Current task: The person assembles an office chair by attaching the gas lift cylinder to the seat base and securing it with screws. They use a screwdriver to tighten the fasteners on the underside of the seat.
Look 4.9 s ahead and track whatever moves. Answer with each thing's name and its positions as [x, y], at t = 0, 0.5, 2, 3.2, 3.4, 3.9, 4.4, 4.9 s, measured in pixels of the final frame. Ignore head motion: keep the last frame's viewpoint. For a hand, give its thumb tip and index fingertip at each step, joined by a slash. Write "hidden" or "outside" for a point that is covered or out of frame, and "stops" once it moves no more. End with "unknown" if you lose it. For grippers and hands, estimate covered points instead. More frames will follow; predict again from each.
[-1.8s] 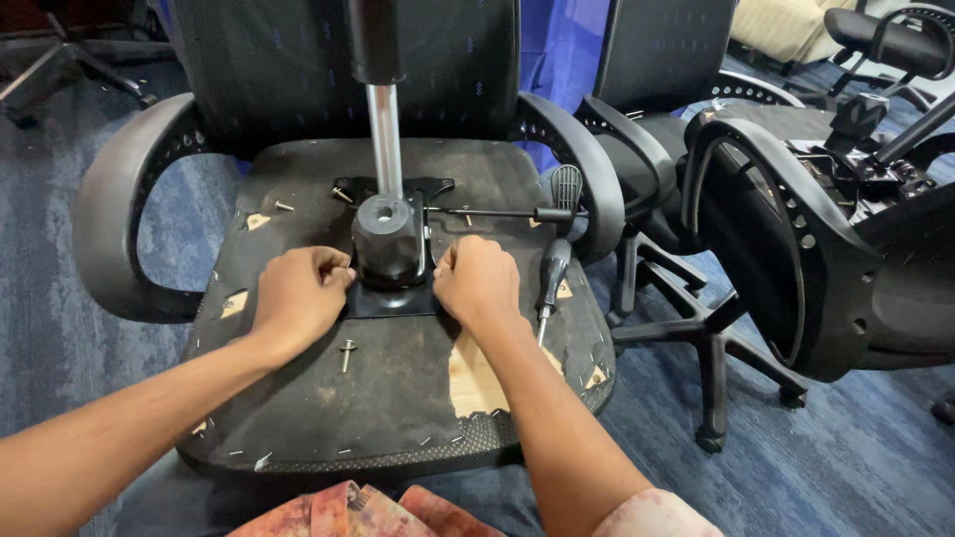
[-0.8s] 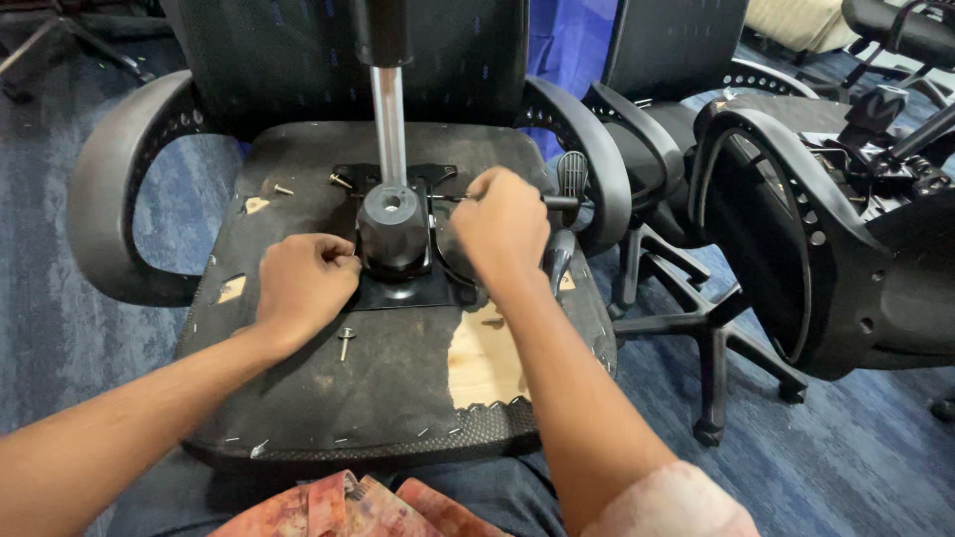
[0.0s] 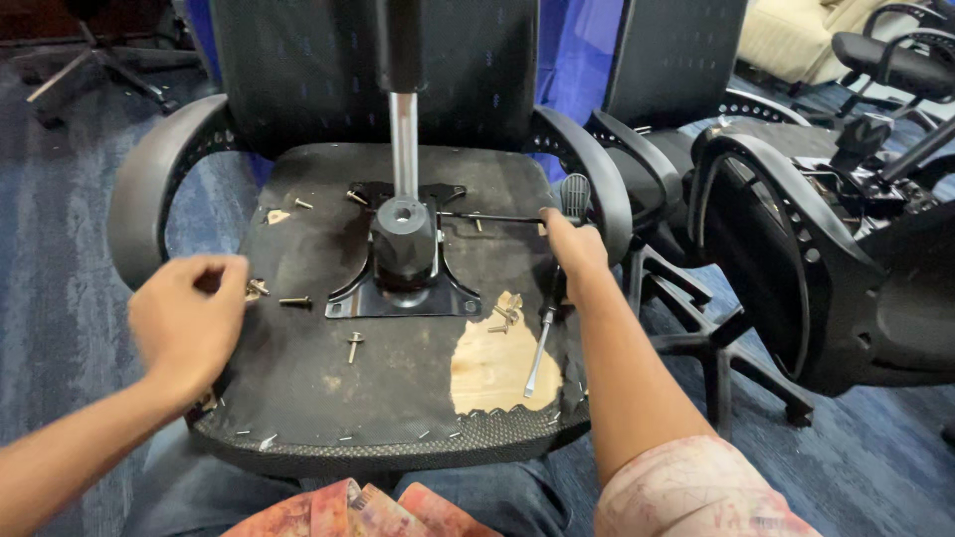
left hand: [235, 265]/[227, 269] [221, 325]/[240, 364] [358, 272]/[348, 266] [363, 269]/[356, 268] [363, 271]/[355, 267] [364, 272]/[357, 267] [344, 288]/[336, 277] [327, 295]/[324, 283]
right hand: [545, 209]/[558, 233] [568, 189]/[558, 228] [452, 278]/[450, 267] [464, 279]/[458, 268] [468, 276]/[459, 268] [470, 274]/[459, 266] [490, 262]/[491, 260] [471, 292]/[472, 286]

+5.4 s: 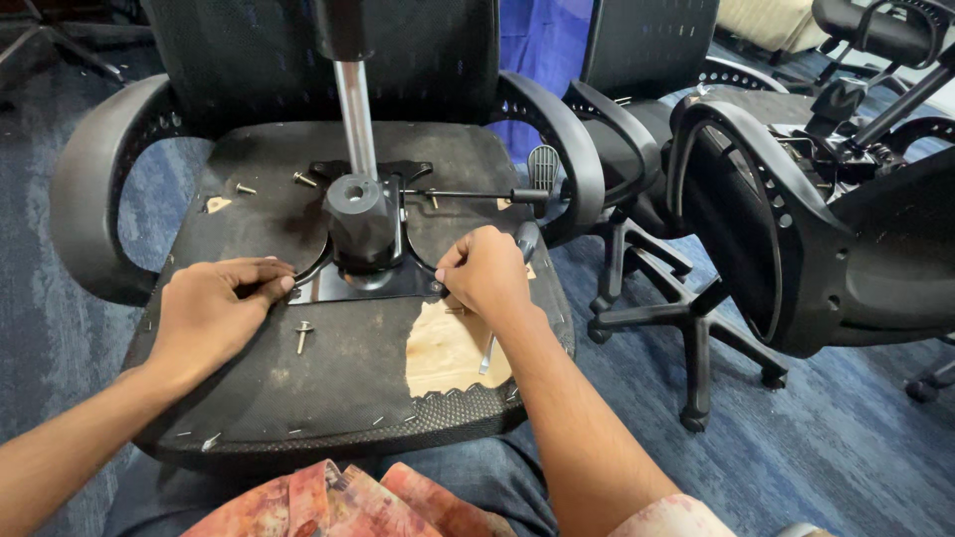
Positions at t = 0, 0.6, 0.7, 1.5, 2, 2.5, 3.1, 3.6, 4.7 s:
silver bolt with washer: [303, 336] [303, 336] [303, 336] [303, 336] [304, 330] [305, 325] [293, 295] [303, 293] [305, 295]
silver bolt with washer: hidden hidden hidden [460, 298] [450, 298] [439, 299] [440, 294] hidden [444, 278]
short silver screw: [454, 310] [454, 310] [454, 310] [454, 312] [410, 332] [368, 350] stops
left hand: [286, 283]/[286, 270] [284, 288]/[289, 272] [284, 287]/[288, 272] [463, 325]/[449, 310] [376, 332]/[366, 305] [305, 336]/[300, 319] [283, 301]/[283, 284] [294, 294]/[294, 283] [261, 232]/[262, 217]
right hand: [443, 274]/[444, 268] [443, 278]/[445, 271] [444, 278]/[446, 271] [480, 297]/[463, 287] [426, 296]/[428, 294] [450, 297]/[446, 299] [445, 283]/[443, 288] [448, 276]/[446, 282] [462, 172]/[460, 162]

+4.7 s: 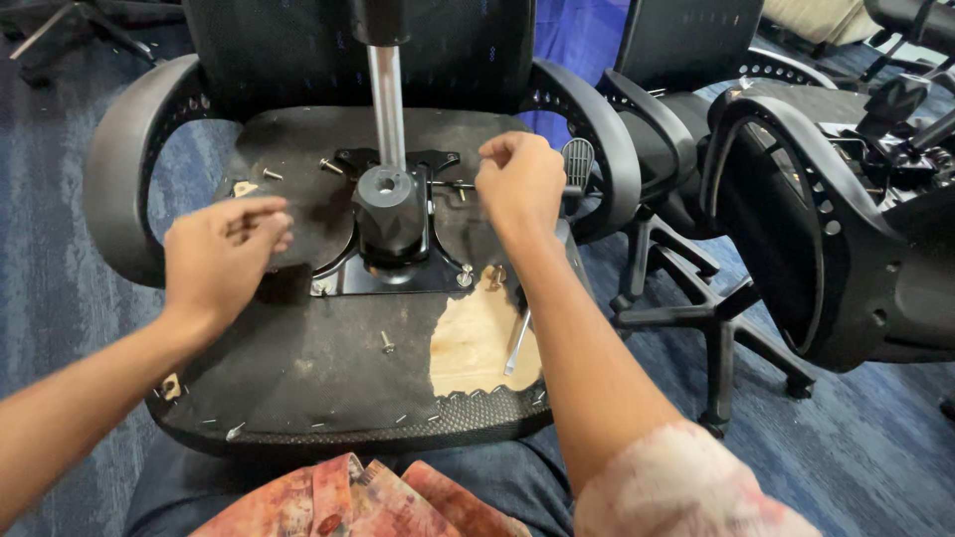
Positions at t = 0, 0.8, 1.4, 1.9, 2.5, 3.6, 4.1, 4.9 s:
black seat mechanism with gas lift: [389, 218] [389, 218] [389, 218] [389, 218] [389, 218] [389, 218] [395, 215] [418, 190]
silver bolt with washer: [331, 166] [335, 147] [343, 144] [350, 141] [346, 145] [360, 141] stops
silver bolt with washer: [461, 192] [463, 171] [462, 148] [458, 140] [466, 133] [495, 130] [493, 121] [472, 130]
left hand: [285, 220]/[286, 205] [347, 163]/[327, 145] [335, 135]/[331, 134] [342, 140]/[337, 134] [333, 142]/[330, 129] [337, 141]/[332, 145] [365, 162]/[358, 180] [362, 184]/[358, 179]
right hand: [489, 165]/[487, 155] [473, 164]/[472, 159] [466, 141]/[468, 138] [457, 142]/[462, 137] [465, 137]/[467, 137] [483, 148]/[485, 142] [479, 142]/[483, 139] [467, 140]/[468, 141]

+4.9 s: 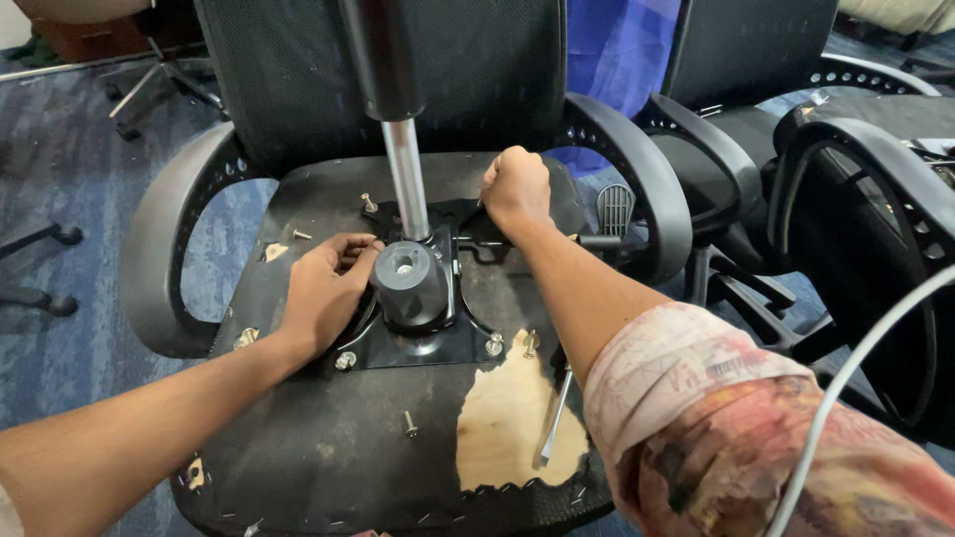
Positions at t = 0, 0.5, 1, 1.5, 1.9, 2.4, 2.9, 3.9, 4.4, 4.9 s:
black seat mechanism with gas lift: [412, 288] [415, 296] [391, 353] stops
black-handled screwdriver: [569, 373] [569, 373] [569, 373] [562, 355] [573, 342] [555, 320] [536, 345] [520, 389] [532, 364] [518, 377]
silver bolt with washer: [483, 198] [477, 233] stops
left hand: [376, 248]/[374, 240] [375, 244]/[374, 241] [345, 245]/[331, 238] outside outside outside [499, 352]/[492, 309] [501, 347]/[498, 318] stops
right hand: [491, 187]/[492, 189] [520, 164]/[517, 172] [561, 268]/[624, 256] [561, 277]/[579, 272] [544, 261]/[557, 233] [570, 197]/[611, 158] [542, 195]/[568, 117] [531, 195]/[559, 115] [536, 192]/[566, 111] [530, 197]/[558, 117]

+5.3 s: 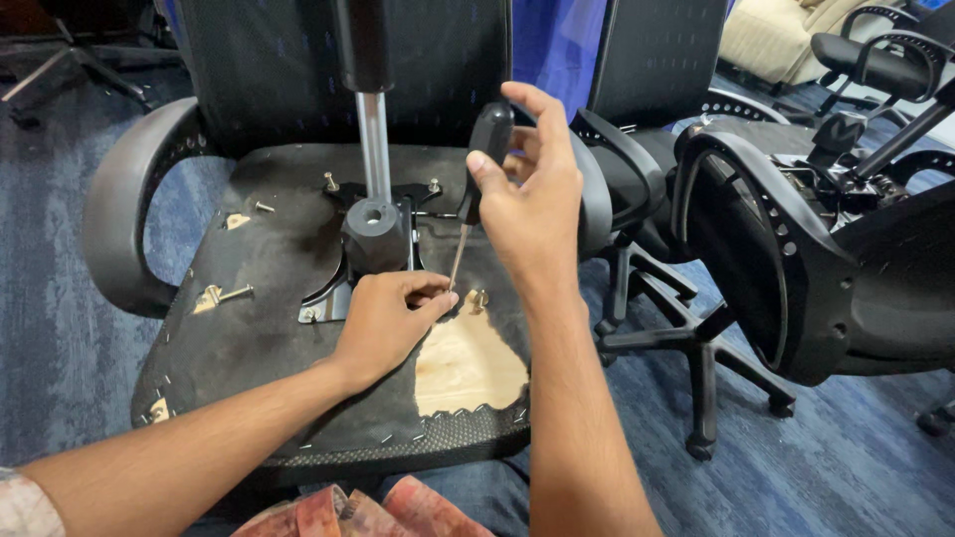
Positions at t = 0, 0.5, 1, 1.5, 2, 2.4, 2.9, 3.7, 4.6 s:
right hand: [475, 162]/[504, 95] [476, 165]/[502, 104] [468, 168]/[502, 107] [462, 172]/[493, 108] [447, 172]/[483, 118] [462, 150]/[488, 122] [453, 142]/[476, 114] [471, 133]/[482, 115] [470, 129]/[483, 124]

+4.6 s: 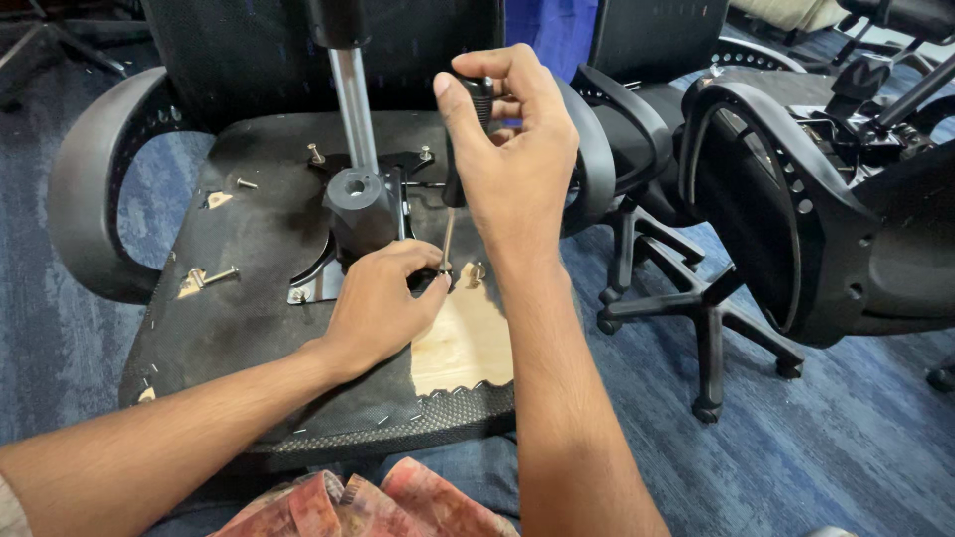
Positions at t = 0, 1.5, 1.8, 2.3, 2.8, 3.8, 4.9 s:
right hand: [444, 84]/[459, 79] [423, 99]/[442, 80] [435, 95]/[439, 73] [448, 95]/[447, 72] [449, 91]/[453, 78] [441, 95]/[448, 74] [454, 90]/[460, 81]

